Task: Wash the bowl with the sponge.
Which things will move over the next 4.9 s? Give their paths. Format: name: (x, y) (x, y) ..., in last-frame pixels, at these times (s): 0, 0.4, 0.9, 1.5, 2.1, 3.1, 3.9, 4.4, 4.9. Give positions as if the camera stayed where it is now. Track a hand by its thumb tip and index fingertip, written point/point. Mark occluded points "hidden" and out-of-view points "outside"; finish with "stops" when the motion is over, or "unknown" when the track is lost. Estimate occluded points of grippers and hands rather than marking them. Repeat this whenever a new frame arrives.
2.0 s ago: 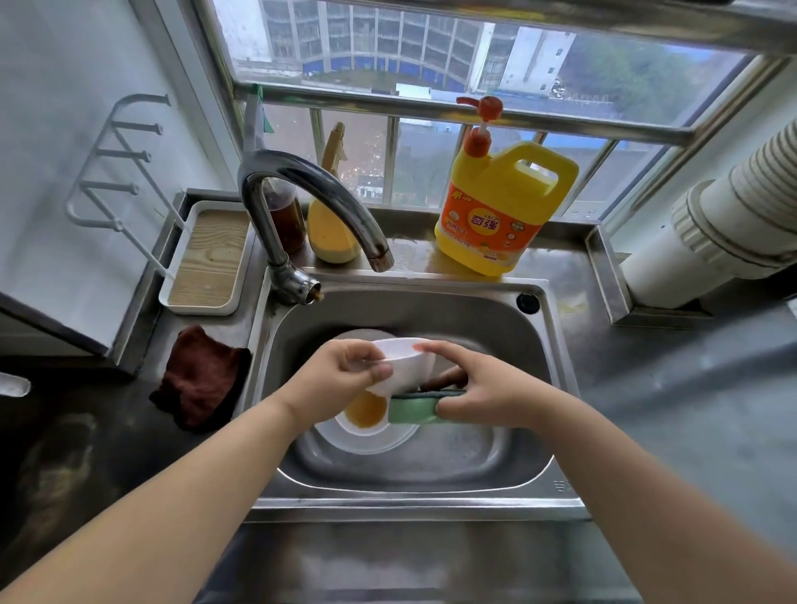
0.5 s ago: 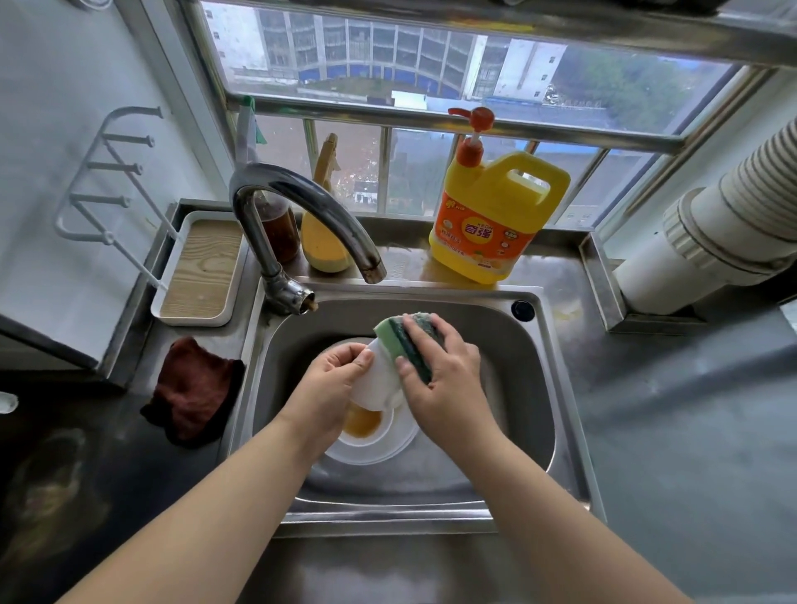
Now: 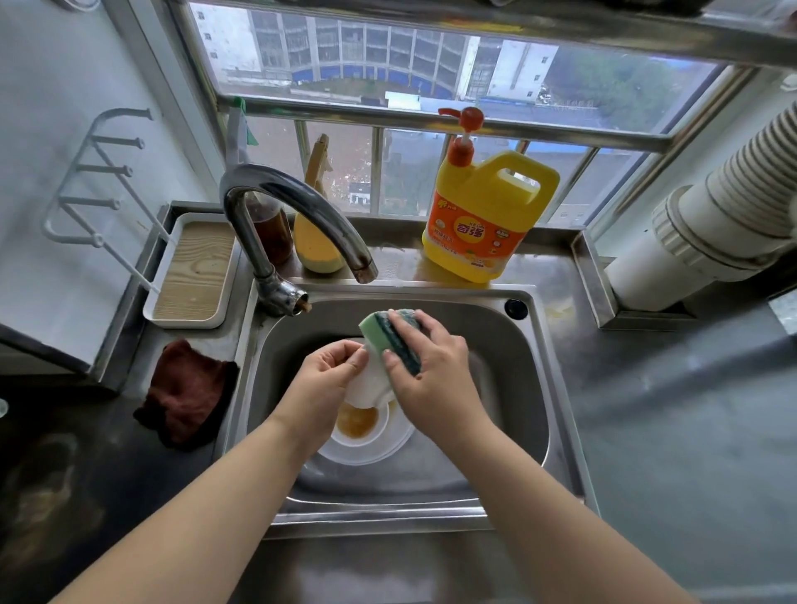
small white bowl: (369, 377) (385, 351) (392, 353) (386, 369) (383, 357) (368, 362) (403, 363) (384, 382) (374, 370)
green sponge with dark scouring side: (392, 339) (439, 361) (454, 340) (434, 340) (429, 329) (388, 317) (457, 331) (413, 340) (401, 332)
left hand: (370, 352)/(381, 355) (360, 338)/(359, 344) (364, 354)/(375, 333) (372, 363)/(388, 355) (371, 340)/(380, 347) (372, 332)/(369, 353) (375, 328)/(397, 347) (393, 355)/(402, 358) (382, 354)/(387, 353)
right hand: (388, 349)/(392, 304) (439, 342)/(432, 328) (453, 333)/(433, 316) (425, 341)/(431, 302) (422, 324)/(431, 296) (381, 322)/(391, 276) (456, 324)/(445, 303) (404, 351)/(411, 306) (393, 339)/(401, 299)

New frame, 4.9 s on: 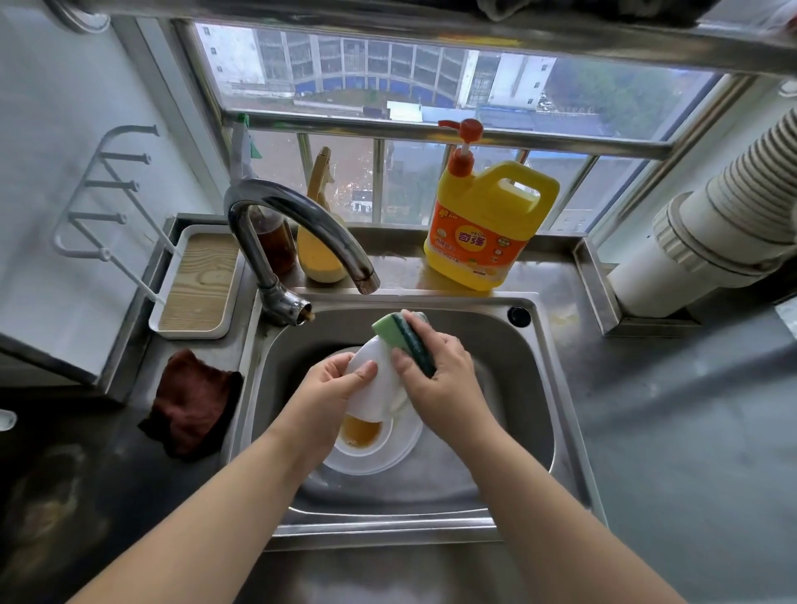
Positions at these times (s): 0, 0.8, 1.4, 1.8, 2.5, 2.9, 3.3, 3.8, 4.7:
small white bowl: (377, 380) (378, 380) (387, 356) (395, 373) (381, 382) (378, 375) (384, 369) (392, 360) (368, 377)
green sponge with dark scouring side: (403, 341) (407, 336) (439, 356) (451, 347) (412, 344) (406, 331) (417, 325) (442, 348) (404, 365)
left hand: (385, 363)/(390, 363) (380, 369)/(388, 370) (368, 339)/(381, 342) (357, 368)/(372, 351) (381, 365)/(388, 364) (386, 362)/(383, 366) (387, 364)/(383, 364) (374, 340)/(380, 348) (354, 347)/(386, 353)
right hand: (396, 349)/(403, 308) (395, 337)/(405, 305) (436, 335)/(432, 327) (446, 335)/(442, 316) (406, 355)/(414, 310) (400, 339)/(409, 299) (409, 330)/(419, 292) (437, 336)/(436, 323) (391, 396)/(392, 335)

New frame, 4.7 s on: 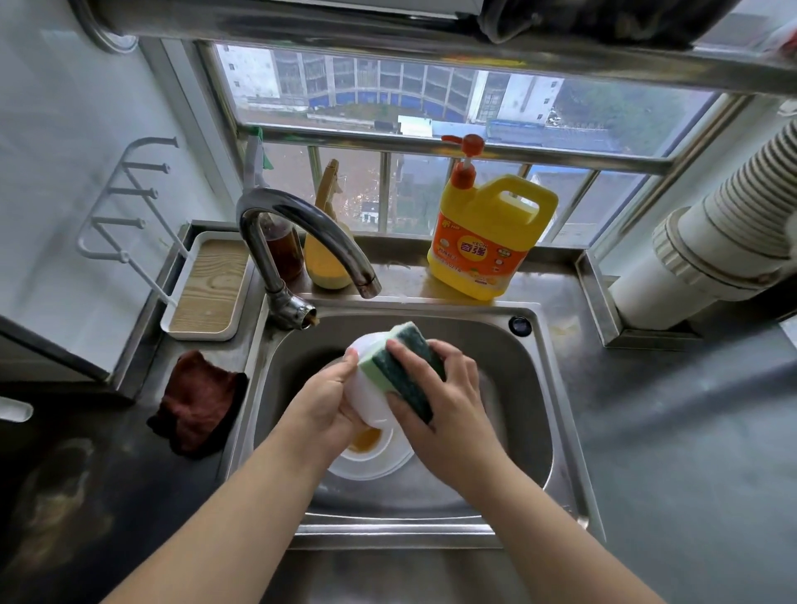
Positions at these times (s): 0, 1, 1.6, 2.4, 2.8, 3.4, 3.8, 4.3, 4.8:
small white bowl: (369, 380) (376, 391) (401, 390) (451, 379) (451, 381) stops
small white bowl: (367, 442) (367, 442) (367, 442) (367, 442) (367, 442) (367, 442) (360, 427) (386, 435) (420, 441)
green sponge with dark scouring side: (402, 367) (419, 381) (488, 414) (511, 384) (495, 391) (426, 400) (430, 413) (452, 415) (485, 432)
left hand: (356, 350)/(386, 357) (357, 362)/(381, 371) (396, 377)/(403, 383) (459, 404)/(452, 406) (459, 405)/(457, 401) (334, 408)/(320, 398) (335, 427)/(340, 416) (369, 439)/(369, 411) (433, 457)/(417, 415)
right hand: (389, 398)/(392, 338) (414, 406)/(412, 354) (477, 414)/(483, 377) (504, 379)/(511, 356) (489, 386)/(495, 362) (418, 400)/(425, 377) (421, 413)/(427, 389) (444, 410)/(453, 388) (475, 425)/(484, 398)

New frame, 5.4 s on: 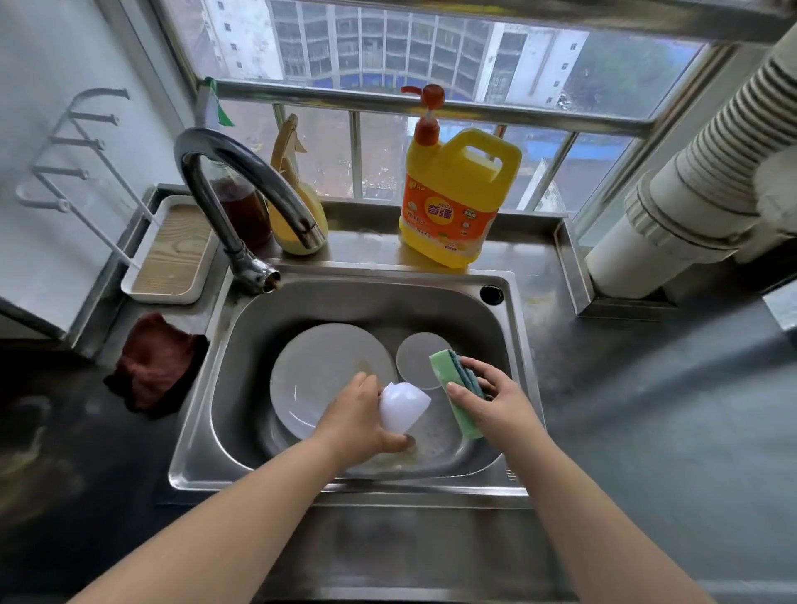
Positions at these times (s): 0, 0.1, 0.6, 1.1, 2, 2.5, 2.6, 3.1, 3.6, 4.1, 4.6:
small white bowl: (403, 407) (406, 410) (381, 390) (368, 358) (368, 336) (352, 348) (354, 346) (357, 336) (361, 335) (361, 340) (356, 327)
green sponge with dark scouring side: (457, 390) (457, 389) (421, 407) (374, 392) (372, 360) (354, 372) (350, 367) (359, 366) (362, 361) (362, 370) (356, 367)
left hand: (412, 439)/(384, 401) (416, 440)/(386, 401) (373, 385)/(371, 394) (355, 355)/(366, 362) (361, 349)/(371, 345) (340, 324)/(346, 346) (344, 323)/(360, 345) (342, 326)/(359, 345) (344, 329)/(369, 344) (347, 308)/(363, 356) (347, 319)/(366, 331)
right hand: (448, 381)/(459, 355) (450, 381)/(461, 355) (412, 405)/(418, 377) (366, 431)/(358, 356) (352, 364)/(349, 319) (346, 382)/(335, 355) (343, 376)/(331, 346) (348, 374)/(334, 344) (353, 347)/(346, 327) (350, 365)/(338, 343) (346, 349)/(338, 331)

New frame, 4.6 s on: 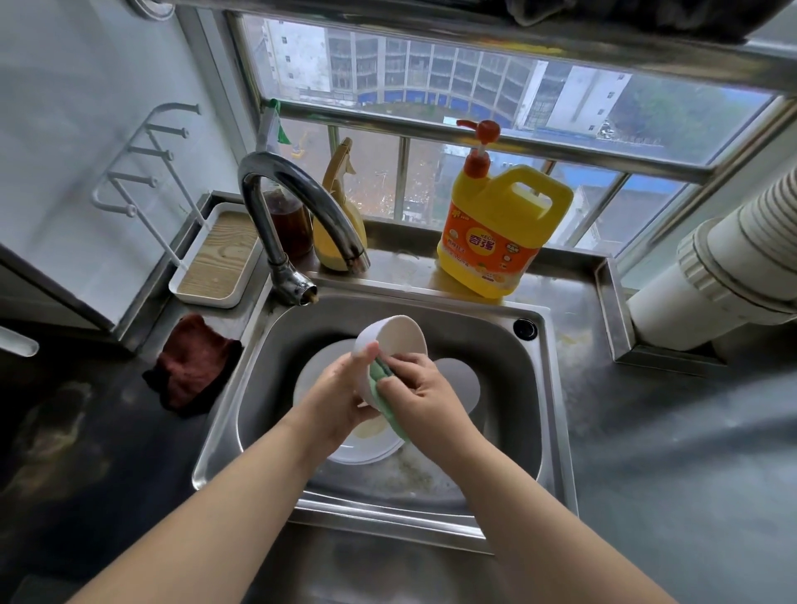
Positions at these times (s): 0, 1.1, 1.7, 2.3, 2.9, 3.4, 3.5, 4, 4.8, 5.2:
small white bowl: (390, 354) (386, 371) (395, 361) (392, 363) (402, 351) (391, 364) (396, 353) (392, 349) (386, 351) (388, 345)
green sponge with dark scouring side: (386, 394) (385, 405) (389, 401) (390, 400) (400, 399) (392, 394) (398, 385) stops
left hand: (382, 345)/(398, 357) (391, 319)/(387, 375) (390, 333)/(390, 368) (391, 352)/(400, 369) (398, 358)/(405, 363) (390, 319)/(382, 374) (382, 311)/(394, 366) (391, 317)/(397, 346) (387, 312)/(386, 347) (396, 338)/(401, 350)
right hand: (378, 375)/(371, 354) (373, 402)/(365, 372) (376, 392)/(368, 367) (379, 379)/(374, 361) (393, 369)/(387, 351) (382, 398)/(370, 374) (395, 374)/(386, 349) (380, 384)/(372, 362) (380, 391)/(366, 363) (388, 360)/(375, 341)

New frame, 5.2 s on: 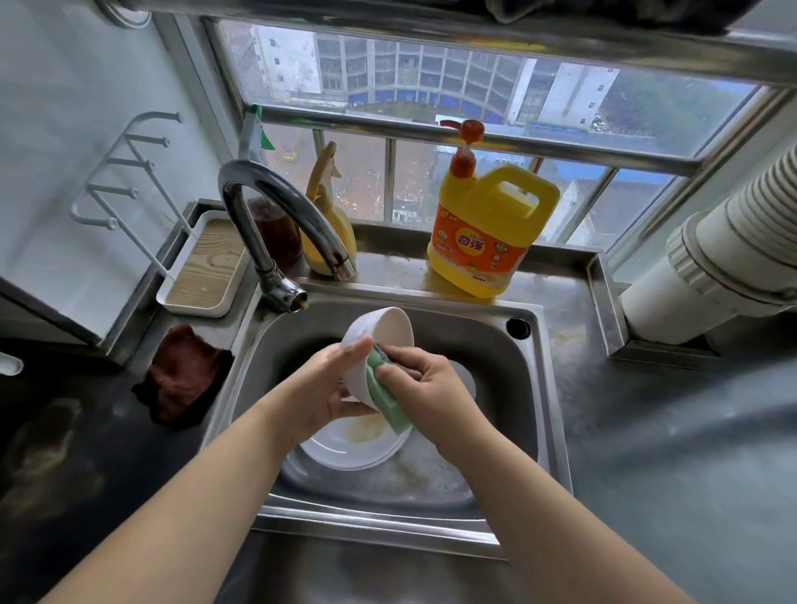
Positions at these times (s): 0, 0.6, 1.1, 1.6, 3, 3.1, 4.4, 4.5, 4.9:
small white bowl: (377, 351) (372, 364) (360, 363) (348, 362) (330, 351) (333, 353) (339, 358) (338, 353) (341, 345)
green sponge with dark scouring side: (387, 390) (376, 381) (362, 378) (358, 371) (327, 376) (327, 377) (352, 351) (351, 358) (358, 388)
left hand: (383, 345)/(392, 355) (367, 332)/(392, 362) (357, 343)/(372, 344) (340, 337)/(365, 340) (323, 309)/(352, 350) (333, 310)/(353, 354) (346, 336)/(366, 336) (343, 343)/(363, 317) (347, 336)/(357, 313)
right hand: (377, 367)/(364, 347) (388, 405)/(371, 378) (371, 397)/(356, 373) (372, 350)/(352, 352) (343, 387)/(325, 377) (340, 383)/(323, 365) (367, 370)/(350, 348) (368, 374)/(353, 351) (353, 381)/(344, 354)

